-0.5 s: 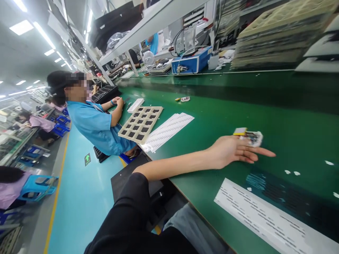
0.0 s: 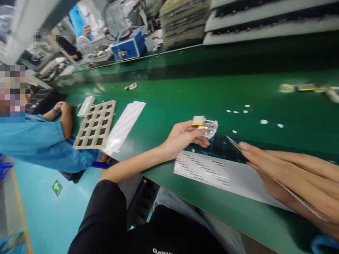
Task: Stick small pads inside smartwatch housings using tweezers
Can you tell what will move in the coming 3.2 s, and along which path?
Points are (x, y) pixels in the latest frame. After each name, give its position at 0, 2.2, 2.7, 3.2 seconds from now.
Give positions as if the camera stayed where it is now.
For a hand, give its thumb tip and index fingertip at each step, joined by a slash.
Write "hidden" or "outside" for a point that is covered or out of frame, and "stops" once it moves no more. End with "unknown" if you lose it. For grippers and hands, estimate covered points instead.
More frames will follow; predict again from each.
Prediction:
white smartwatch housing with battery: (209, 128) (208, 122) (193, 114) (210, 65)
left hand: (213, 130)/(209, 130) (214, 127)/(201, 118) (192, 122)/(187, 123) (190, 122)/(187, 122)

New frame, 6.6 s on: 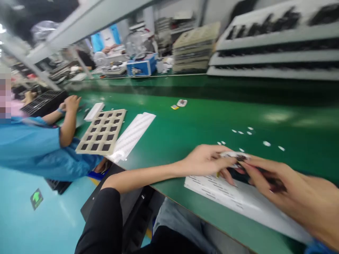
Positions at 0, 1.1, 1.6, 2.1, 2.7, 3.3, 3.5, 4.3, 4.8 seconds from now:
white smartwatch housing with battery: (235, 158) (224, 160) (225, 162) (222, 163) (224, 162) (225, 165) (225, 164) (224, 167) (230, 167)
metal tweezers: (273, 183) (259, 174) (259, 176) (254, 176) (268, 174) hidden hidden hidden hidden
left hand: (249, 166)/(242, 164) (230, 161)/(234, 155) (234, 163)/(238, 158) (230, 161)/(234, 160) (233, 161)/(238, 161) (234, 163)/(239, 166) (235, 163)/(238, 164) (234, 169)/(227, 162) (258, 173)/(227, 160)
right hand: (248, 164)/(246, 161) (238, 164)/(235, 161) (240, 165)/(239, 160) (237, 165)/(236, 164) (247, 161)/(243, 162) (250, 168)/(239, 165) (273, 154)/(266, 147) (264, 175)/(239, 163) (252, 168)/(246, 150)

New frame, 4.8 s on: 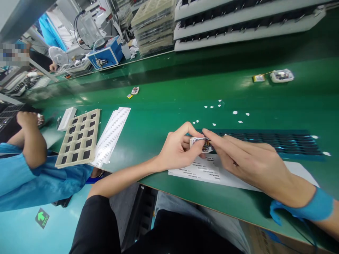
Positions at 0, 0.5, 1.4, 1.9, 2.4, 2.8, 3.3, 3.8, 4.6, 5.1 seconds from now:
white smartwatch housing with battery: (201, 145) (200, 145) (204, 153) (208, 151) (220, 184) (223, 181) (215, 170) (218, 172) (212, 161) (218, 158)
metal tweezers: hidden hidden hidden hidden (299, 120) (316, 122) (244, 140) (241, 142) (273, 108) (251, 125)
small white adhesive pad: hidden hidden hidden hidden hidden hidden hidden hidden (244, 141) (215, 155)
left hand: (221, 147)/(198, 139) (210, 147)/(198, 141) (210, 153)/(200, 151) (221, 151)/(216, 153) (215, 181)/(217, 183) (223, 181)/(225, 178) (218, 172)/(212, 169) (218, 172)/(214, 170) (222, 166)/(225, 164) (220, 169)/(231, 156)
right hand: (219, 141)/(205, 128) (213, 139)/(212, 140) (212, 145)/(208, 149) unknown

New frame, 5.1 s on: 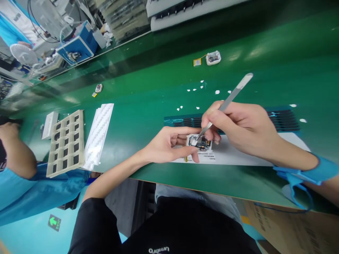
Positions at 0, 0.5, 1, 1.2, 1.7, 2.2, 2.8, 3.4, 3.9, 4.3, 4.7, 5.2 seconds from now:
white smartwatch housing with battery: (200, 143) (200, 143) (201, 144) (201, 144) (200, 143) (200, 145) (165, 107) (179, 132) (180, 132) (164, 107) (167, 111) (170, 114)
metal tweezers: (225, 105) (220, 106) (222, 105) (221, 106) (220, 107) (217, 108) (206, 115) (205, 112) (207, 104) (234, 121) (215, 150) (212, 152)
left hand: (202, 154)/(212, 139) (204, 155)/(214, 143) (204, 155)/(214, 143) (205, 154)/(214, 143) (205, 156)/(213, 144) (203, 150)/(210, 151) (162, 101)/(163, 106) (180, 130)/(180, 133) (180, 130)/(180, 135) (162, 104)/(162, 108) (169, 109)/(165, 113) (172, 112)/(163, 119)
right hand: (205, 114)/(205, 130) (200, 115)/(203, 130) (201, 113)/(204, 129) (201, 114)/(204, 129) (195, 117)/(201, 129) (194, 120)/(199, 132) (192, 119)/(187, 128) (191, 118)/(187, 127) (199, 109)/(188, 105) (214, 112)/(200, 105) (204, 142)/(187, 129) (197, 138)/(181, 131)

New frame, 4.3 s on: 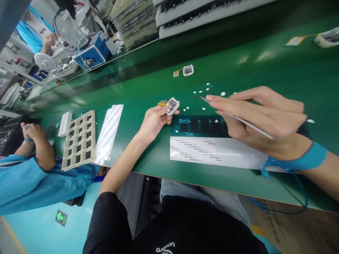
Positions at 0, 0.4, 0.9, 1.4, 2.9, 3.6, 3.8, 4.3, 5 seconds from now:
white smartwatch housing with battery: (172, 107) (170, 110) (172, 112) (172, 113) (151, 88) (141, 87) stops
white smartwatch housing with battery: (188, 71) (188, 71) (188, 71) (188, 71) (188, 71) (168, 84) (169, 85) (165, 83) (199, 125)
metal tweezers: (237, 119) (220, 146) (217, 148) (219, 144) (206, 128) (208, 130) (207, 129) (207, 120) (215, 132)
left hand: (170, 105)/(170, 108) (177, 109)/(173, 112) (179, 111)/(171, 118) (182, 112)/(173, 119) (150, 91)/(149, 86) (161, 84)/(166, 79) (161, 87)/(166, 82) (162, 89)/(163, 87) (203, 126)/(205, 119)
right hand: (219, 112)/(205, 104) (209, 139)/(193, 127) (202, 135)/(187, 129) (202, 132)/(185, 123) (204, 122)/(189, 123) (200, 126)/(189, 123) (204, 125)/(192, 125) (209, 119)/(195, 117) (206, 120)/(204, 121)

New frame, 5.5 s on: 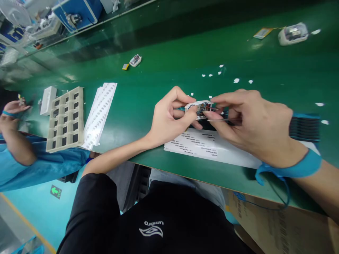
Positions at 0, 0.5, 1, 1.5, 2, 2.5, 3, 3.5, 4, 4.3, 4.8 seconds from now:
white smartwatch housing with battery: (200, 110) (196, 110) (196, 113) (196, 112) (196, 112) (198, 117) (203, 120) (197, 115) (200, 119) stops
metal tweezers: (220, 119) (219, 125) (222, 117) (221, 119) (229, 112) (210, 128) (239, 97) (224, 114) (223, 128) (224, 127) (222, 125)
left hand: (203, 105)/(189, 105) (204, 104)/(188, 106) (203, 110)/(206, 108) (207, 109)/(208, 107) (201, 108)/(200, 105) (205, 118)/(195, 112) (217, 122)/(203, 115) (200, 110)/(201, 109) (203, 111)/(195, 113) (205, 113)/(198, 115) (205, 113)/(199, 115)
right hand: (206, 111)/(213, 102) (207, 111)/(204, 108) (214, 104)/(211, 104) (215, 105)/(208, 102) (219, 100)/(215, 90) (225, 115)/(204, 109) (203, 110)/(206, 113) (209, 110)/(209, 110) (226, 114)/(199, 116) (235, 112)/(203, 114) (211, 113)/(202, 111)

